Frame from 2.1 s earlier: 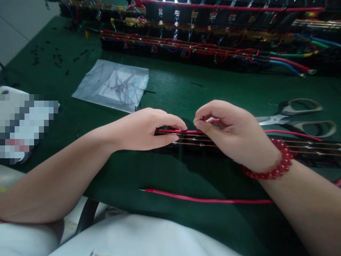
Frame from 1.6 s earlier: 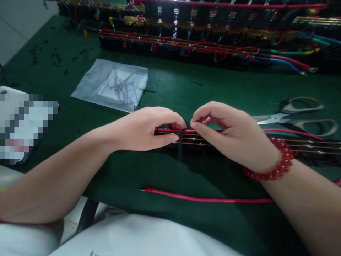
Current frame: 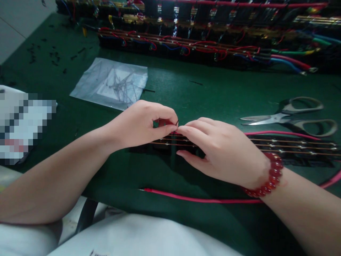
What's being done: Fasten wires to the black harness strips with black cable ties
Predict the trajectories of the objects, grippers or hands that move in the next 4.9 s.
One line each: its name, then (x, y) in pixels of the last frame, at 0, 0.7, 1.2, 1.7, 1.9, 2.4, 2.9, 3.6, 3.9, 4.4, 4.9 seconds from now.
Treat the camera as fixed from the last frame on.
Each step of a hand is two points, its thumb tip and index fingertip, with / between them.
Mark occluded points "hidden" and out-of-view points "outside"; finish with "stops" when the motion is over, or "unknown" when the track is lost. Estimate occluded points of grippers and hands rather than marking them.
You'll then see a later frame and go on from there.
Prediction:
black cable tie: (177, 125) (175, 123) (173, 122) stops
left hand: (174, 126)/(172, 129) (173, 122)/(172, 127) (171, 120)/(169, 126) (172, 121)/(172, 126) (172, 121)/(171, 126) (170, 119)/(171, 124) (171, 117)/(171, 121) (171, 123)/(171, 126) (164, 106)/(167, 108) (152, 93)/(151, 96) (140, 100)/(141, 99)
right hand: (182, 147)/(178, 136) (179, 145)/(175, 133) (179, 146)/(174, 131) stops

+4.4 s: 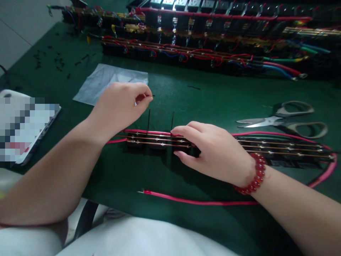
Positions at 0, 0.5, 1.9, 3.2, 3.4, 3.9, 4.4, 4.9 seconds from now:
bunch of black cable ties: (125, 92) (125, 92) (130, 85) hidden hidden hidden hidden hidden
left hand: (152, 98)/(151, 101) (141, 104)/(142, 103) (151, 114)/(153, 109) (150, 108)/(153, 103) (148, 108)/(149, 110) (143, 107)/(146, 109) (146, 109)/(152, 107) (155, 112)/(158, 112)

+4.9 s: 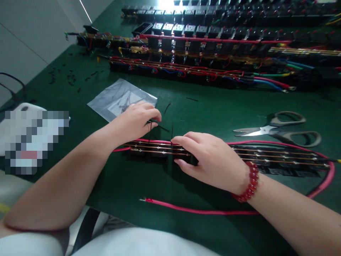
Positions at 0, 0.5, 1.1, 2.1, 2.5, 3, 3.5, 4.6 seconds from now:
clear plastic bag: (122, 100) (127, 103) (134, 107) (148, 96) (146, 85) (143, 83) (148, 101) (147, 100)
bunch of black cable ties: hidden (137, 108) (141, 108) (162, 116) (173, 117) (178, 123) stops
left hand: (156, 121)/(158, 122) (137, 105)/(135, 96) (129, 95)/(125, 88) (132, 89)/(129, 78) (128, 84)/(123, 74) (123, 82)/(120, 84) (129, 92)/(130, 93) (131, 91)/(128, 86)
right hand: (178, 157)/(172, 143) (177, 156)/(171, 143) (177, 157)/(172, 143) (178, 158)/(172, 144) (178, 158)/(172, 143) (178, 158)/(173, 144) (178, 158)/(172, 144) (178, 143)/(175, 133)

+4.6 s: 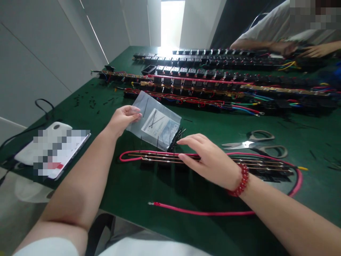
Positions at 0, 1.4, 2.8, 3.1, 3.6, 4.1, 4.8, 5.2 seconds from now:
clear plastic bag: (153, 121) (162, 101) (159, 97) (165, 89) (227, 111) stops
left hand: (141, 114)/(139, 110) (153, 114)/(148, 116) (154, 114)/(146, 117) (149, 108)/(147, 103) (158, 123)/(161, 121) (159, 130)/(160, 131) (163, 141)/(164, 135) (162, 140)/(163, 140)
right hand: (179, 153)/(176, 146) (175, 119)/(179, 122) (172, 120)/(184, 122) (182, 108)/(187, 111) (198, 108)/(201, 106) (182, 124)/(177, 125) (175, 167)/(176, 157) (174, 167)/(176, 158)

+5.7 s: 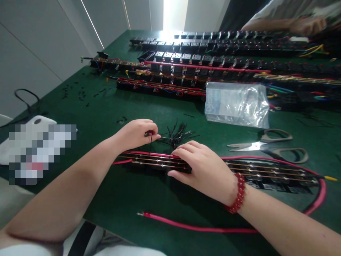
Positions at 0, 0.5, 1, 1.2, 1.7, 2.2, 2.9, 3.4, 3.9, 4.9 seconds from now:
black harness strip with red wire: (218, 171) (219, 168) (219, 168) (219, 168) (219, 168) (220, 168) (219, 166) (221, 167) (222, 166) (222, 165)
black cable tie: (163, 137) (177, 143) (178, 145) (179, 146) (181, 148) (186, 142) (183, 143) stops
left hand: (159, 135)/(154, 136) (173, 140)/(167, 143) (181, 147)/(177, 149) (181, 150)/(175, 152) (171, 141)/(176, 143) (169, 156)/(170, 152) (168, 151)/(169, 152) (169, 166)/(168, 154) (170, 160)/(168, 149) (171, 157)/(176, 151)
right hand: (169, 172)/(172, 159) (176, 152)/(175, 156) (185, 147)/(179, 146) (184, 150)/(179, 152) (185, 149)/(186, 153) (184, 144)/(185, 146) (173, 149)/(180, 147) (176, 149)/(178, 149) (176, 149)/(177, 151) (178, 148)/(180, 153)

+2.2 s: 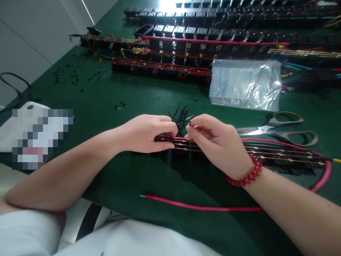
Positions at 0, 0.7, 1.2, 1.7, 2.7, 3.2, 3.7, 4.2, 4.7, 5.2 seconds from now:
black harness strip with red wire: (224, 152) (223, 150) (225, 151) (226, 150) (227, 149) (226, 150) (226, 149) (226, 150) (219, 151) (212, 150)
black cable tie: (190, 125) (187, 126) (185, 129) (185, 130) (185, 129) (184, 130) (188, 126) (189, 119) (189, 128) (188, 129)
left hand: (171, 141)/(172, 137) (170, 136)/(171, 138) (171, 151)/(170, 139) (172, 145)/(170, 134) (173, 142)/(178, 136) (175, 143)/(178, 136) (174, 144)/(178, 136) (174, 145)/(178, 136) (170, 145)/(174, 138) (171, 133)/(168, 134)
right hand: (187, 128)/(188, 130) (176, 132)/(183, 131) (179, 133)/(181, 134) (179, 133)/(180, 135) (181, 132)/(182, 137) (181, 137)/(180, 129) (184, 128)/(185, 126) (191, 120)/(194, 117) (188, 122)/(197, 126) (188, 128)/(192, 127)

